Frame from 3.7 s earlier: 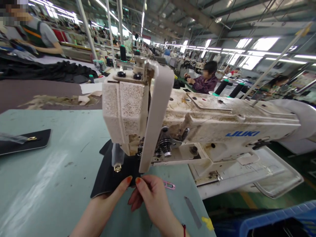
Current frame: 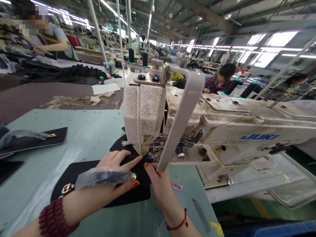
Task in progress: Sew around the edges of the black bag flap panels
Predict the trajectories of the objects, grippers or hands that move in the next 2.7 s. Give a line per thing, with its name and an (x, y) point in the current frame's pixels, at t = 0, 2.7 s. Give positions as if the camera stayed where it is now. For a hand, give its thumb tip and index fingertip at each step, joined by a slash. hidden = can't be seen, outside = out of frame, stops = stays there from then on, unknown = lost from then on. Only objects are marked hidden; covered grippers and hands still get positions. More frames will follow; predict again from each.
black bag flap panel with wrapped handle: (101, 182) (114, 165)
left hand: (134, 178)/(141, 158) (143, 157)/(135, 159)

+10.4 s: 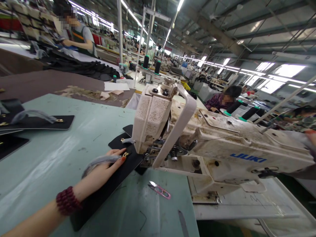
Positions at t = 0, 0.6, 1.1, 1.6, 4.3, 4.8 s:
black bag flap panel with wrapped handle: (106, 184) (106, 186) (116, 194) (117, 199) (124, 195) (84, 211)
left hand: (123, 157)/(126, 151) (128, 167)/(136, 155) (139, 157)/(140, 162) (140, 157)/(143, 160) (135, 154)/(136, 147) (93, 178)/(87, 162)

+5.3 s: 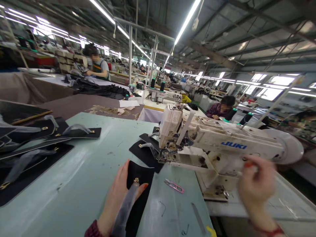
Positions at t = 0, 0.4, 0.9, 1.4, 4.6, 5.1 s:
black bag flap panel with wrapped handle: (134, 201) (138, 198) (138, 203) (138, 205) (73, 171) (64, 170)
black bag flap panel with wrapped handle: (80, 132) (80, 132) (80, 132) (80, 132) (80, 132) (94, 133)
left hand: (143, 179)/(129, 160) (145, 180)/(136, 160) (144, 186)/(136, 162) (139, 172)/(141, 169) (5, 196)/(29, 181) outside/(15, 196)
right hand: (223, 170)/(220, 162) (146, 170)/(147, 171) (147, 166)/(147, 169) (154, 165)/(150, 167) unknown

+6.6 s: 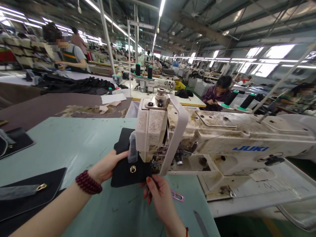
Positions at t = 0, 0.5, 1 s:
left hand: (136, 154)/(136, 149) (137, 151)/(136, 151) (136, 173)/(134, 179)

